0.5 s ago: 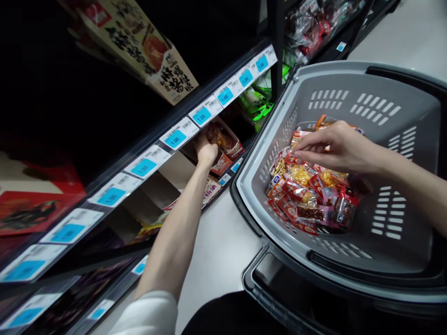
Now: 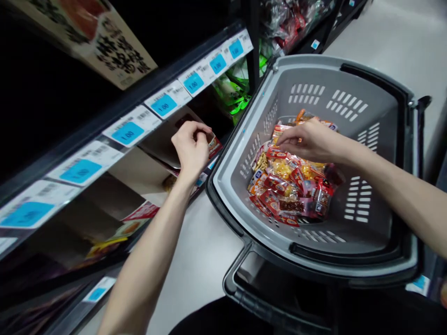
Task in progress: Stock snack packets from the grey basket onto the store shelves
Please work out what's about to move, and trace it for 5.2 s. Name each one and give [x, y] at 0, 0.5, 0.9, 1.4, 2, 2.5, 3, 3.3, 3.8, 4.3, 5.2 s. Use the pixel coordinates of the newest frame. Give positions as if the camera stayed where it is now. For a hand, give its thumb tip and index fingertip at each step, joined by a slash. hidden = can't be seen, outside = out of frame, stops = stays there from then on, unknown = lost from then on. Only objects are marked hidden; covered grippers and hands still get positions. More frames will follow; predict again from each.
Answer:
red-topped clear packet of yellow snack: [279, 135] [279, 135] [279, 135] [274, 151] [277, 137] [269, 152] [269, 164] [269, 162] [269, 163] [270, 164] [273, 159]
left hand: [200, 134]/[211, 133] [274, 185]/[283, 183] [276, 191]/[274, 187] [274, 192]/[275, 183] [272, 189]/[278, 154] [270, 173]/[264, 147] [263, 174]/[253, 125] [260, 178]/[267, 129] [255, 183]/[263, 132] [255, 184]/[248, 126] [252, 182]/[255, 124]
right hand: [279, 151]/[277, 151] [288, 171]/[286, 170] [287, 162]/[282, 157] [280, 151]/[277, 152] [276, 116]/[285, 117] [267, 138]/[265, 137] [256, 141]/[265, 133] [260, 143]/[268, 128] [262, 141]/[266, 127] [263, 138]/[268, 129] [270, 130]/[276, 123]

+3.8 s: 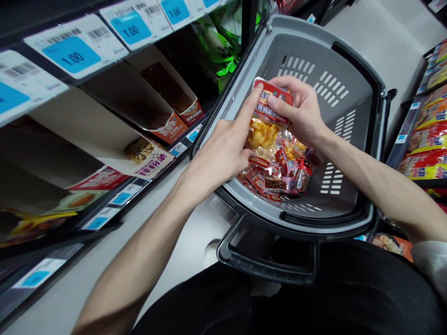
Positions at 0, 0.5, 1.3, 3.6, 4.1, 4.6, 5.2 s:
left hand: [248, 148]/[262, 93] [248, 149]/[247, 81] [246, 147]/[256, 79] unknown
right hand: [264, 97]/[265, 88] [266, 95]/[267, 90] [272, 87]/[276, 84] [272, 83]/[275, 86] [275, 84]/[276, 85] [273, 89]/[275, 87] [274, 82]/[279, 83]

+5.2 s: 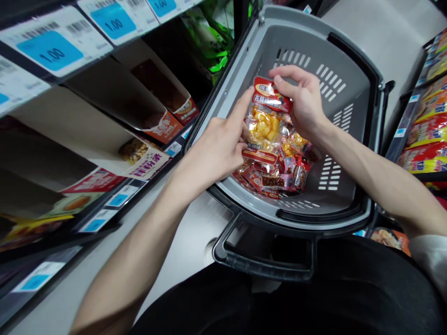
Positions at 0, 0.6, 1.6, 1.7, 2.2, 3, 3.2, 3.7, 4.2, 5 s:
red-topped clear packet of yellow snack: [265, 124] [266, 114] [244, 105] [243, 91] [247, 97] [247, 103] [248, 104] [246, 106] [246, 106] [248, 110]
left hand: [243, 145]/[259, 87] [265, 141]/[263, 102] [244, 120]/[243, 90] [239, 112]/[232, 74] [245, 114]/[232, 88] [243, 122]/[235, 96] [242, 121]/[235, 97] [242, 124]/[236, 99] [240, 124]/[235, 95] [240, 127]/[238, 104]
right hand: [266, 75]/[272, 76] [277, 56]/[281, 84] [268, 83]/[267, 81] [266, 84]/[265, 84] [247, 122]/[264, 124] [245, 132]/[267, 130] [245, 132]/[267, 131] [246, 131]/[267, 131] [246, 131]/[268, 129] [246, 135]/[257, 133]

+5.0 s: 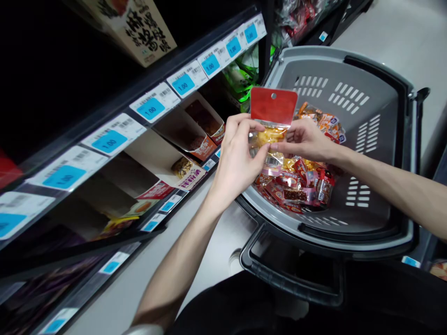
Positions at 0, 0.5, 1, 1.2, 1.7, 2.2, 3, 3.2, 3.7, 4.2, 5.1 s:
red-topped clear packet of yellow snack: [270, 133] [269, 132] [264, 136] [264, 128] [268, 137] [159, 161] hidden hidden hidden hidden hidden
red-topped clear packet of yellow snack: [288, 165] [288, 165] [288, 165] [288, 165] [288, 165] [288, 165] [288, 165] [288, 165] [283, 153] [291, 139] [289, 130]
left hand: [263, 147]/[262, 129] [267, 152]/[265, 121] [267, 143]/[271, 127] [251, 126]/[259, 125] [261, 137]/[260, 130] [153, 148]/[151, 152] [197, 117]/[189, 109] [204, 114]/[208, 108] [244, 91]/[247, 91] [282, 162]/[286, 151] [280, 161]/[289, 140]
right hand: [269, 154]/[278, 151] [270, 149]/[270, 146] [271, 156]/[268, 143] [268, 145]/[285, 139] [270, 142]/[287, 133] [274, 139]/[284, 133] [274, 136]/[284, 132] [277, 139]/[282, 138] [290, 162]/[288, 144] [292, 162]/[290, 146] [291, 119]/[304, 102]

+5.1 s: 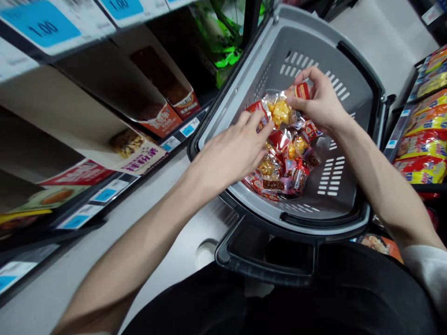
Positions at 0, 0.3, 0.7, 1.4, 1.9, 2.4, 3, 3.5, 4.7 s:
red-topped clear packet of yellow snack: [279, 113] [274, 112] [280, 85] [271, 108] [270, 116] [272, 123] [274, 128] stops
left hand: [265, 148]/[277, 126] [264, 152]/[271, 138] [267, 150]/[277, 116] [257, 117]/[261, 102] [256, 123]/[261, 99] [259, 141]/[262, 72] [263, 146]/[276, 75] [263, 146]/[270, 86] [260, 146]/[261, 75]
right hand: [282, 100]/[297, 83] [277, 113]/[287, 95] [291, 97]/[302, 74] [262, 127]/[264, 132] [261, 128]/[256, 114] [279, 87]/[260, 101] [289, 68]/[260, 100] [293, 64]/[259, 107] [292, 67]/[261, 107]

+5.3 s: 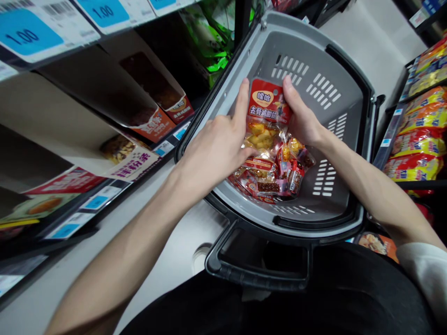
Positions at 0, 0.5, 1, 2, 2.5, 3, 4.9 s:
red-topped clear packet of yellow snack: [263, 131] [263, 131] [263, 131] [265, 120] [265, 115] [262, 101] [259, 93]
left hand: [251, 148]/[249, 77] [253, 149]/[248, 78] [255, 147]/[250, 79] [255, 138]/[253, 81] [254, 131]/[254, 123] [270, 143]/[254, 115] unknown
right hand: [281, 68]/[255, 121] [277, 65]/[250, 108] [280, 68]/[262, 118] [291, 56]/[254, 100] [290, 54]/[261, 95] [301, 49]/[262, 107] [263, 111]/[261, 85]

